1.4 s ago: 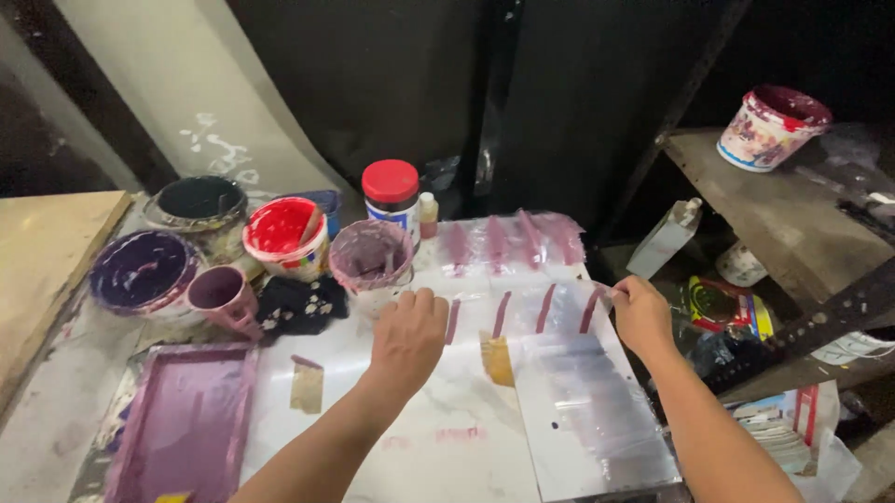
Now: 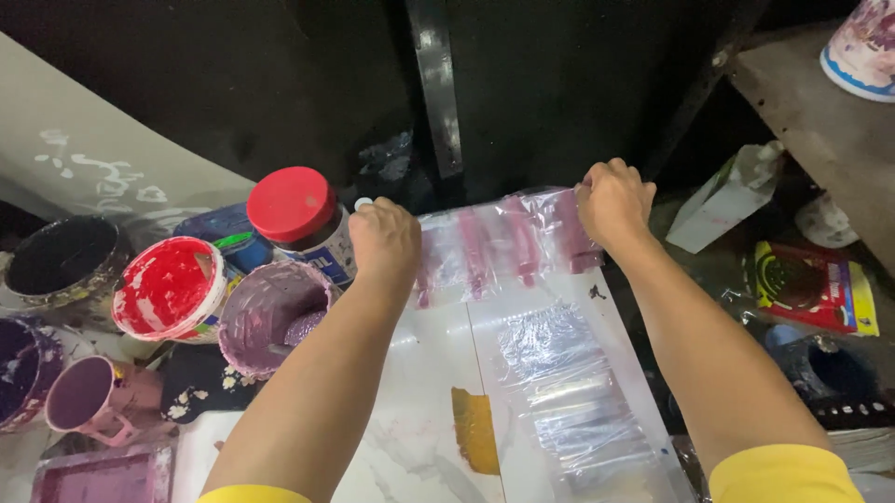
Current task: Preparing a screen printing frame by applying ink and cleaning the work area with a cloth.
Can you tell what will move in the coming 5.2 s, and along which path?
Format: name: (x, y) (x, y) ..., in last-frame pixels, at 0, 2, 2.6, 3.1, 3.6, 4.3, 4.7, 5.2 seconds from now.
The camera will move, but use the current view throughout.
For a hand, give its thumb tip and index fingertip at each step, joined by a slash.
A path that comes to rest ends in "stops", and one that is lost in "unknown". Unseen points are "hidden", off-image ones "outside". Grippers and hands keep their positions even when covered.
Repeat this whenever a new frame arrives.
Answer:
clear plastic sheet with mauve stripes: (496, 243) (472, 269) stops
black floral cloth: (207, 381) (207, 381) (207, 381) (207, 381) (207, 381) (210, 376) (218, 407) outside
left hand: (389, 227)/(385, 229) outside outside outside outside outside outside outside
right hand: (587, 188)/(588, 188) outside outside outside outside/(485, 484) (223, 412)/(199, 373) (261, 421)/(256, 406) outside

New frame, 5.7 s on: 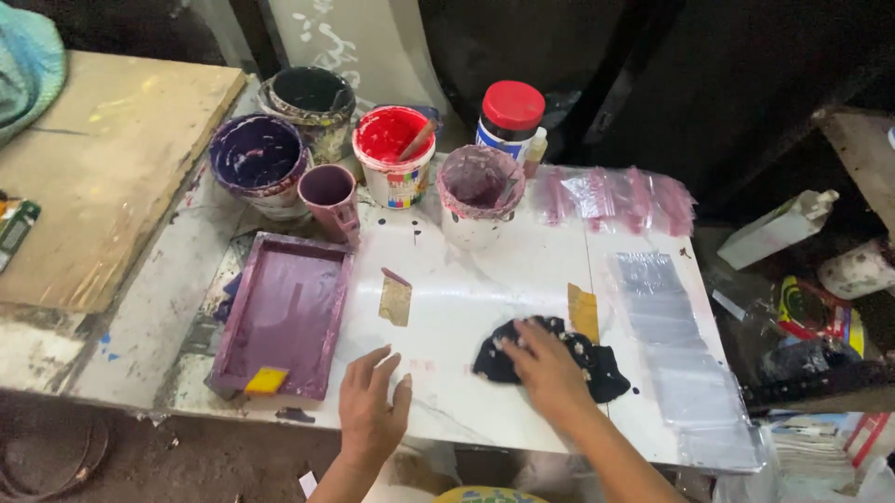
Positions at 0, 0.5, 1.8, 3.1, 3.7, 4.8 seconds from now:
black floral cloth: (551, 359) (543, 291) (556, 291) (543, 371) (482, 368) (509, 387)
left hand: (405, 377)/(398, 360) (407, 377)/(397, 359) (409, 378)/(390, 353) (407, 385)/(382, 354) (509, 404)/(485, 355) (414, 385)/(418, 373)
right hand: (520, 365)/(503, 341) (508, 300)/(528, 266) (519, 284)/(539, 255) (523, 401)/(521, 365) (523, 372)/(510, 336) (590, 380)/(583, 379)

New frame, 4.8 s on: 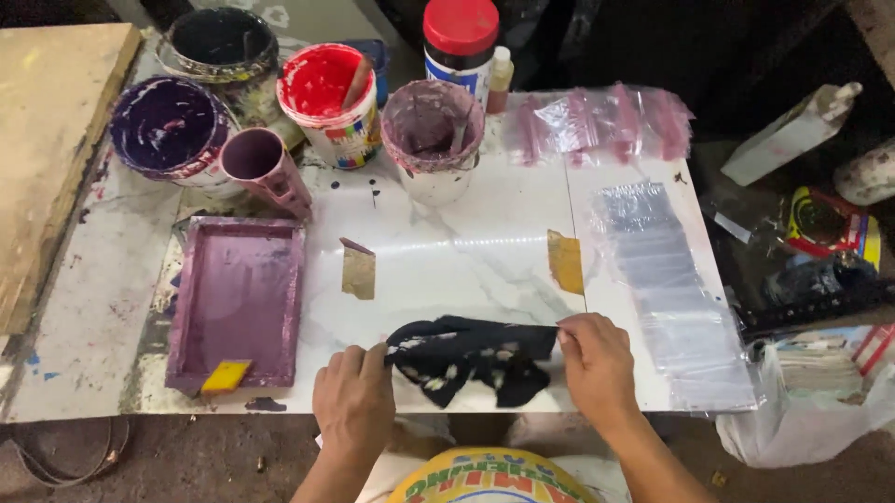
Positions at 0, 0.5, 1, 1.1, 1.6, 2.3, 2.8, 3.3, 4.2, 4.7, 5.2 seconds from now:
black floral cloth: (471, 358) (465, 357) (494, 355) (502, 356) (422, 333) (427, 347) (544, 349) (433, 336) (483, 308) (433, 253) (547, 365)
left hand: (378, 360)/(381, 347) (433, 351)/(434, 337) (523, 367)/(526, 328) (514, 363)/(510, 316) (433, 353)/(385, 310) (438, 380)/(393, 334) (495, 362)/(481, 313) (340, 450)/(315, 419) (400, 384)/(360, 335) (418, 388)/(362, 329) (428, 375)/(375, 325)
right hand: (568, 334)/(561, 334) (525, 364)/(507, 334) (551, 332)/(549, 301) (534, 345)/(536, 302) (552, 377)/(544, 335) (584, 400)/(574, 366) (517, 358)/(521, 320) (388, 356)/(373, 326) (419, 342)/(427, 291) (375, 279)/(386, 233) (499, 427)/(498, 361)

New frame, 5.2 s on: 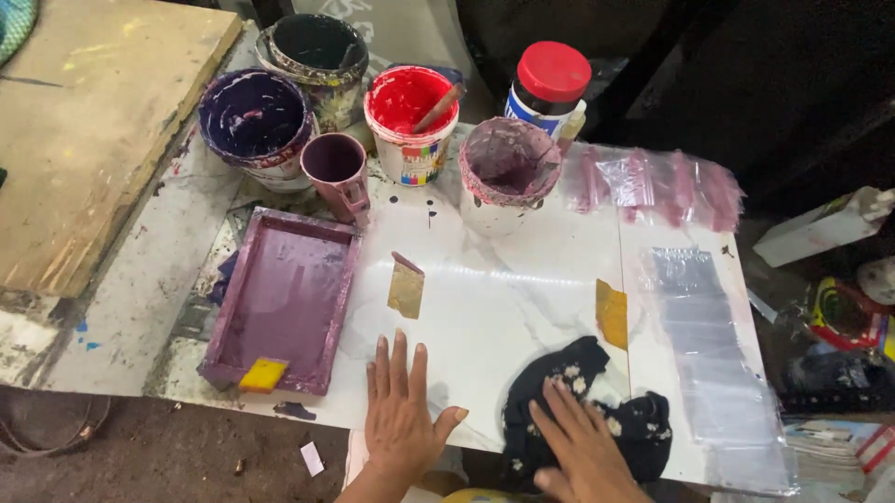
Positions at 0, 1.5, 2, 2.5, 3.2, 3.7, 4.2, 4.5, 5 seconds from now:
black floral cloth: (585, 415) (569, 354) (567, 304) (625, 421) (661, 460) (573, 437) (564, 392) (535, 391) (498, 399)
left hand: (466, 406)/(421, 346) (503, 446)/(510, 426) unknown
right hand: (530, 473)/(532, 402) (500, 369)/(508, 327) (510, 298)/(522, 266) (567, 433)/(590, 391) (599, 483)/(625, 447) (495, 453)/(494, 405) (532, 400)/(550, 353) (547, 375)/(543, 338) (572, 415)/(573, 419)

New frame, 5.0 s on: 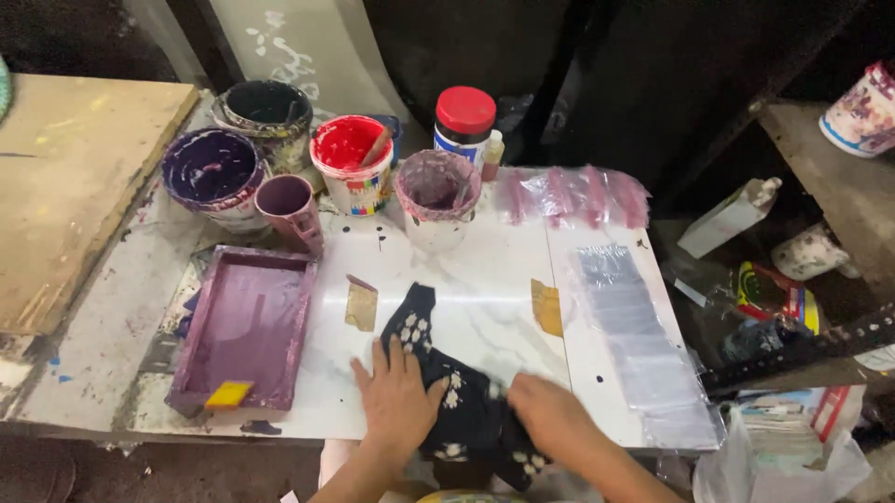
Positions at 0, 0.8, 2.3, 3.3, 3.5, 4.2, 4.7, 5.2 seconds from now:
black floral cloth: (454, 394) (474, 392) (513, 388) (465, 345) (467, 346) (481, 359) (502, 375) (398, 371)
left hand: (444, 376)/(407, 352) (459, 414)/(430, 353) (496, 378)/(483, 325) (450, 334)/(459, 314) (462, 344)/(469, 339) (469, 345)/(469, 343) (342, 393)/(344, 382) (324, 467)/(324, 454)
right hand: (523, 400)/(523, 404) (472, 425)/(485, 369) (506, 406)/(519, 388) (461, 347)/(461, 312) (466, 339)/(463, 355) (489, 341)/(485, 350) (538, 377)/(523, 353) (377, 393)/(363, 366)

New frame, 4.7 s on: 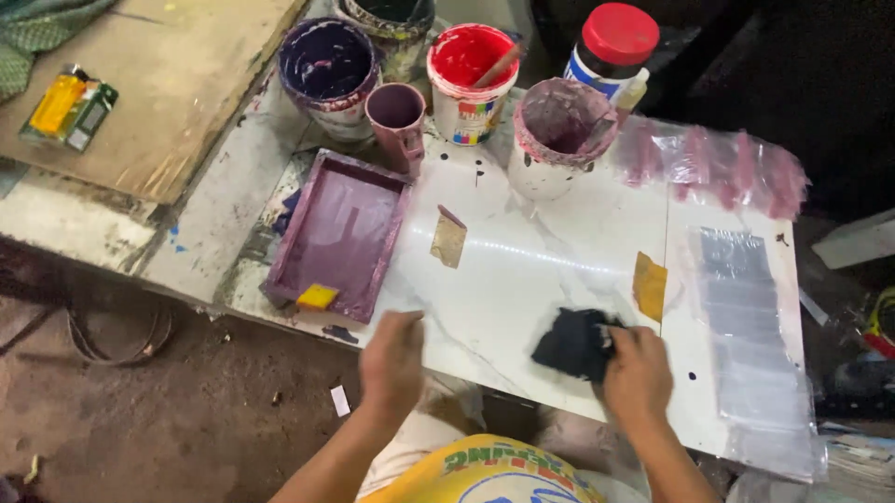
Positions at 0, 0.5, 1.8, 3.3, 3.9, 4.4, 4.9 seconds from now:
black floral cloth: (578, 345) (472, 315) (498, 351) (547, 403) (666, 378) (665, 383) (644, 433)
left hand: (421, 324)/(425, 314) (395, 389)/(398, 377) (395, 386)/(397, 371) (459, 393)/(455, 353) (507, 358)/(500, 321) stops
right hand: (618, 357)/(606, 329) (448, 330)/(438, 301) (465, 399)/(451, 355) (576, 405)/(564, 381) (702, 381)/(695, 360) (696, 385)/(690, 378) (677, 437)/(671, 421)

